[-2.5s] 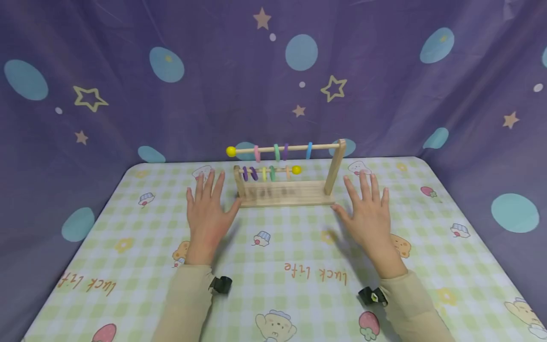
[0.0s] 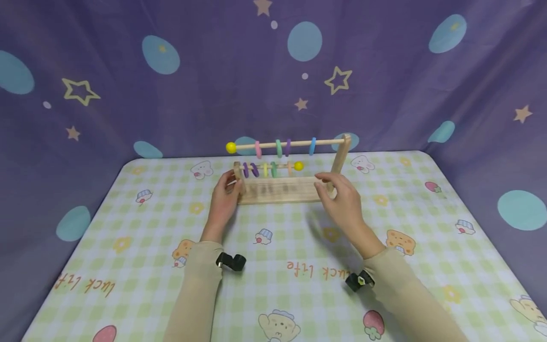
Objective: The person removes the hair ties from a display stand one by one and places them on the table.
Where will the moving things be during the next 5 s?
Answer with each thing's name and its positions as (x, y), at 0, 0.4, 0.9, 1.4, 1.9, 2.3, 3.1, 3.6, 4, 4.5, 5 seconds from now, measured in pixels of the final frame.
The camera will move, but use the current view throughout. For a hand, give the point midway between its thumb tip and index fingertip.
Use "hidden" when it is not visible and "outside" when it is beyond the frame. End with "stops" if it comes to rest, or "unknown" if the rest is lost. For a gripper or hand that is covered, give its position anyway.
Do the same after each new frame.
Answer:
peach hair tie: (290, 168) (290, 168) (290, 168) (290, 168) (289, 169) (288, 170) (288, 168) (292, 166) (296, 166) (300, 167) (305, 166)
right hand: (310, 181) (299, 177) (290, 177) (287, 175) (283, 175) (281, 173) (281, 173) (286, 172) (291, 171) (296, 171) (301, 170)

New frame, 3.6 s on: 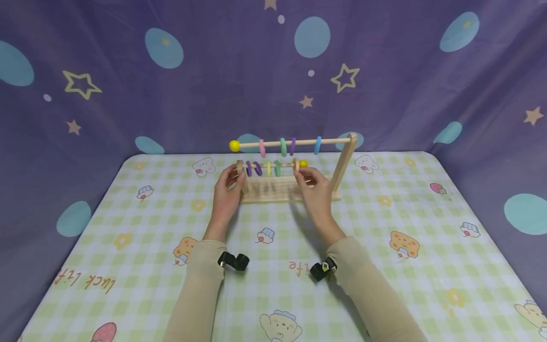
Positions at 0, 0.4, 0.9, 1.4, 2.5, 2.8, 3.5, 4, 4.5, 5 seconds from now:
peach hair tie: (297, 165) (301, 165) (304, 166) (309, 165) (309, 185) (298, 189) (266, 196) (256, 204) (253, 213) (254, 215)
right hand: (290, 171) (295, 170) (299, 170) (305, 169) (305, 190) (294, 194) (263, 200) (254, 207) (251, 214) (251, 217)

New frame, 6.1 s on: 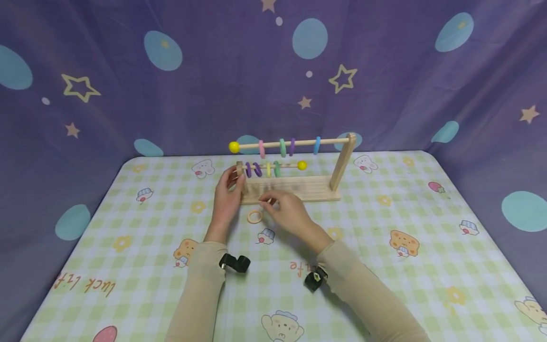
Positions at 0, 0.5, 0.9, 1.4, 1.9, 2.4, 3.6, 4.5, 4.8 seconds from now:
mint green hair tie: (276, 169) (276, 169) (276, 169) (276, 169) (277, 169) (277, 169) (292, 167) (306, 165) (306, 167)
right hand: (253, 202) (264, 190) (273, 182) (275, 176) (272, 177) (271, 177) (285, 173) (299, 173) (299, 174)

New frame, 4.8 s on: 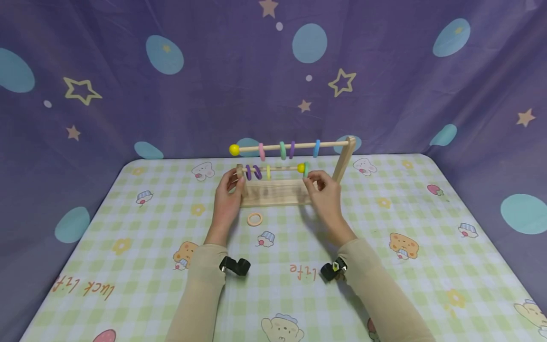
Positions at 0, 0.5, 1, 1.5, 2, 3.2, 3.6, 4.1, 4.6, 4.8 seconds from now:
mint green hair tie: (306, 170) (307, 174) (304, 182) (297, 189) (289, 197) (277, 212) (275, 217) stops
right hand: (299, 177) (301, 181) (300, 190) (294, 195) (287, 203) (276, 219) (274, 222) (273, 222) (274, 215) (272, 210)

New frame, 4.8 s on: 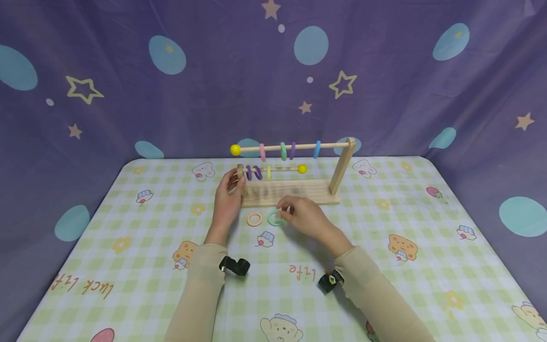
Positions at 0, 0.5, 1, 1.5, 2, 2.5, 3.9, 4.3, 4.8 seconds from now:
yellow hair tie: (268, 173) (268, 173) (268, 173) (268, 173) (269, 173) (269, 173) (279, 171) (283, 171) (289, 171)
right hand: (272, 211) (267, 202) (267, 193) (266, 185) (265, 180) (263, 180) (273, 178) (276, 178) (283, 177)

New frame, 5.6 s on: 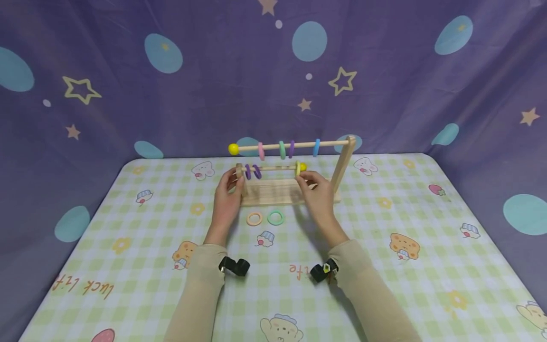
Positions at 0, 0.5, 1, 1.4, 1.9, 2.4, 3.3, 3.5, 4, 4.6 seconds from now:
yellow hair tie: (298, 168) (303, 168) (308, 167) (311, 167) (307, 177) (303, 187) (296, 200) (295, 203) (292, 209) (292, 212)
right hand: (291, 175) (296, 175) (302, 173) (305, 175) (303, 185) (299, 192) (295, 207) (294, 209) (290, 214) (291, 217)

